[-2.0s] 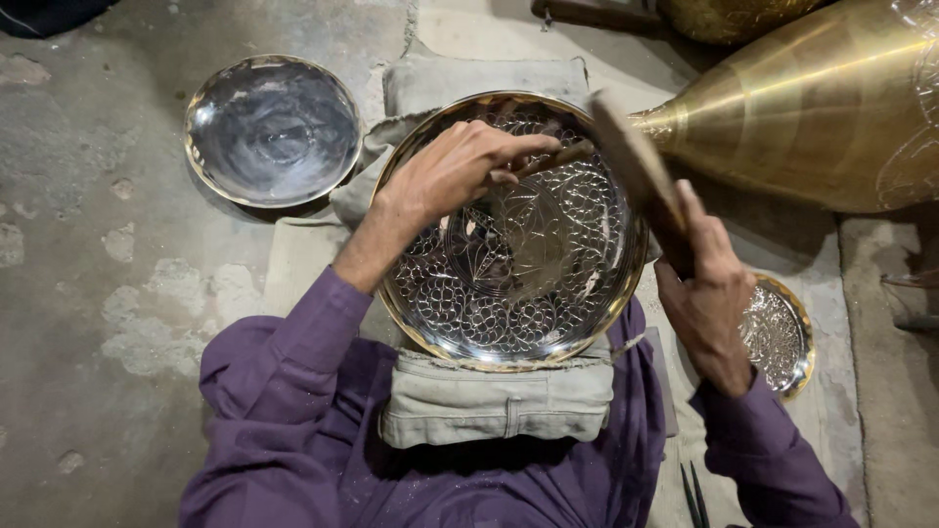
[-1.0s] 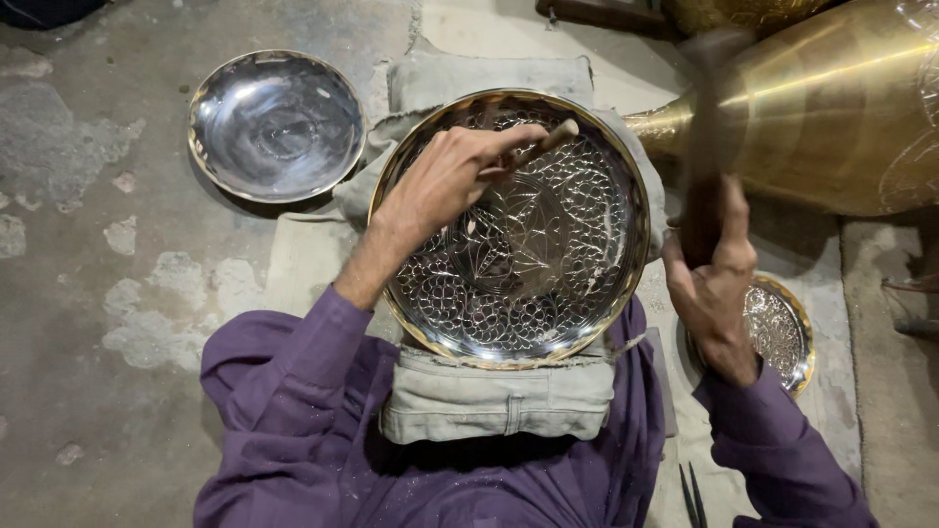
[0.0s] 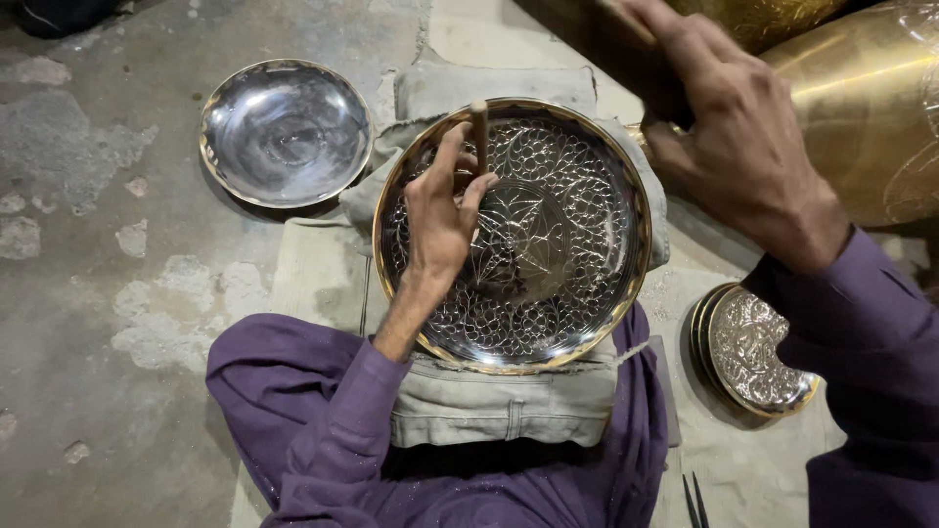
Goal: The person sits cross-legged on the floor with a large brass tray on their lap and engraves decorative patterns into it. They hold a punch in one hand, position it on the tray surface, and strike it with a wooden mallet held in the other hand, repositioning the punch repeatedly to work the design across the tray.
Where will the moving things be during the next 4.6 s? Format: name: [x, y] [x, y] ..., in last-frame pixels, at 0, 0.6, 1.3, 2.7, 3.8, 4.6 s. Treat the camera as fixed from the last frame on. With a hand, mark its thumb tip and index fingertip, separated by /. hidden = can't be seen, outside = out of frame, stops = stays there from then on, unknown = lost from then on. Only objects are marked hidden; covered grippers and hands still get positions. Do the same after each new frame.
slim metal engraving punch: [480, 144] [462, 160] [469, 150] [514, 145] [533, 149] [542, 161]
flat wooden mallet stick: [631, 51] [624, 92] [602, 78] [636, 111] [679, 181] [641, 176]
left hand: [492, 168]/[472, 118] [484, 174]/[452, 142] [485, 171]/[460, 129] [492, 178]/[512, 125] [510, 174]/[542, 125] [510, 185]/[550, 143]
right hand: [655, 109]/[621, 24] [602, 88]/[560, 48] [646, 98]/[592, 31] [690, 151]/[679, 88] [675, 251]/[705, 191] [677, 238]/[691, 178]

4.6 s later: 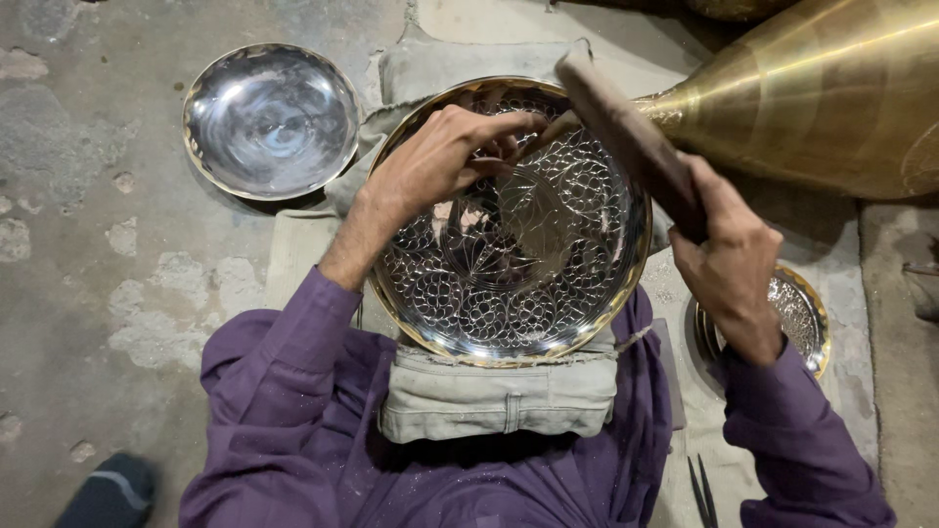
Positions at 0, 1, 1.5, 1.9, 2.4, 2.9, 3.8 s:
slim metal engraving punch: [538, 142] [480, 124] [491, 130] [522, 130] [535, 151] [539, 167] [538, 175]
flat wooden mallet stick: [643, 154] [610, 92] [601, 94] [650, 144] [636, 194] [658, 226] [677, 239]
left hand: [506, 168]/[546, 122] [491, 157]/[474, 100] [493, 158]/[491, 103] [496, 167]/[523, 112] [500, 178]/[543, 138] [505, 186]/[546, 150] [502, 181]/[548, 158]
right hand: [680, 218]/[695, 155] [669, 158]/[662, 67] [653, 137]/[627, 42] [668, 195]/[667, 99] [654, 270]/[680, 197] [639, 291]/[671, 243] [628, 310]/[661, 260]

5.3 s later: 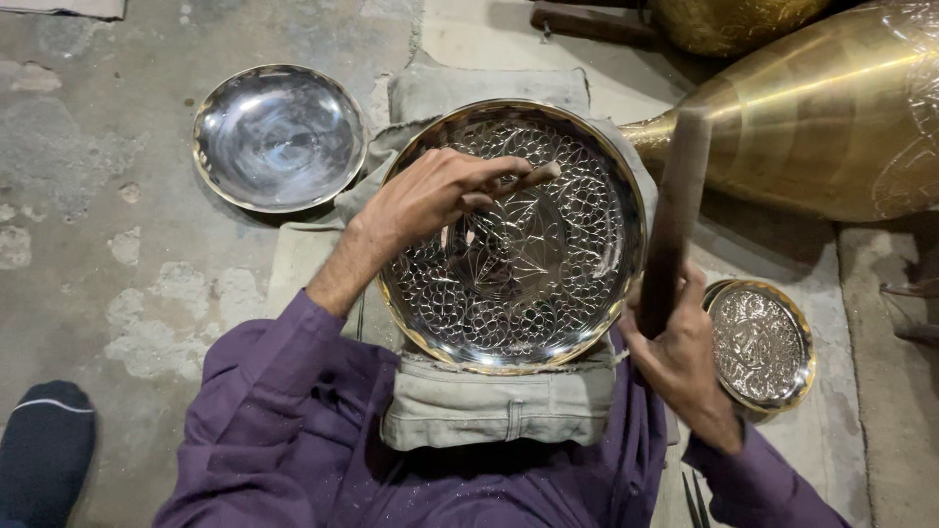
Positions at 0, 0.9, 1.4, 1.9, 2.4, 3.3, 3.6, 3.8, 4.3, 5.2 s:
large engraved brass-rimmed tray: [509, 236] [509, 236] [502, 232] [489, 234] stops
slim metal engraving punch: [522, 182] [425, 174] [391, 193] [509, 145] [539, 162] [539, 168] [539, 165] [540, 169] [551, 172] [586, 195]
flat wooden mallet stick: [672, 232] [657, 137] [661, 193] [764, 295] [692, 179] [692, 147] [702, 143] [707, 148] [715, 161] [688, 217]
left hand: [496, 197]/[529, 166] [444, 202]/[425, 151] [412, 187]/[393, 160] [523, 182]/[498, 119] [548, 189]/[543, 135] [550, 193]/[540, 143] [550, 192]/[540, 142] [547, 193]/[541, 140] [549, 196]/[556, 151] [550, 212]/[596, 181]
right hand: [627, 307]/[657, 255] [642, 221]/[673, 171] [618, 254]/[650, 221] [625, 334]/[656, 315] [665, 290]/[699, 226] [713, 186]/[706, 94] [716, 186]/[705, 100] [708, 188]/[697, 106] [727, 200]/[718, 120] [714, 277]/[728, 222]

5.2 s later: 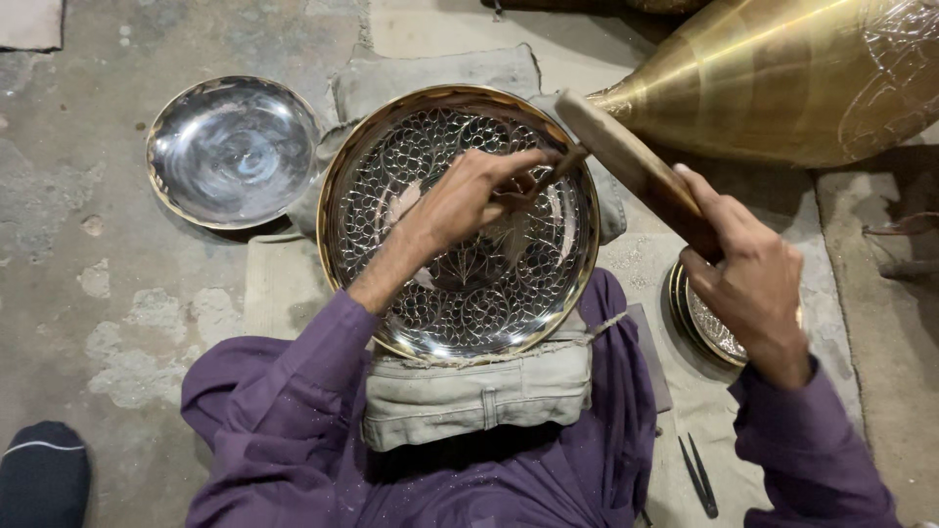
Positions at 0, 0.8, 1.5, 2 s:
slim metal engraving punch: [553, 173] [573, 219] [568, 186] [574, 213]
flat wooden mallet stick: [657, 183] [679, 270] [670, 238] [659, 241]
left hand: [521, 195]/[561, 157] [538, 212]/[570, 212] [535, 200]/[574, 178] [533, 215]/[581, 199]
right hand: [690, 240]/[696, 183] [644, 290]/[665, 260] [633, 298]/[677, 255] [633, 295]/[673, 256]

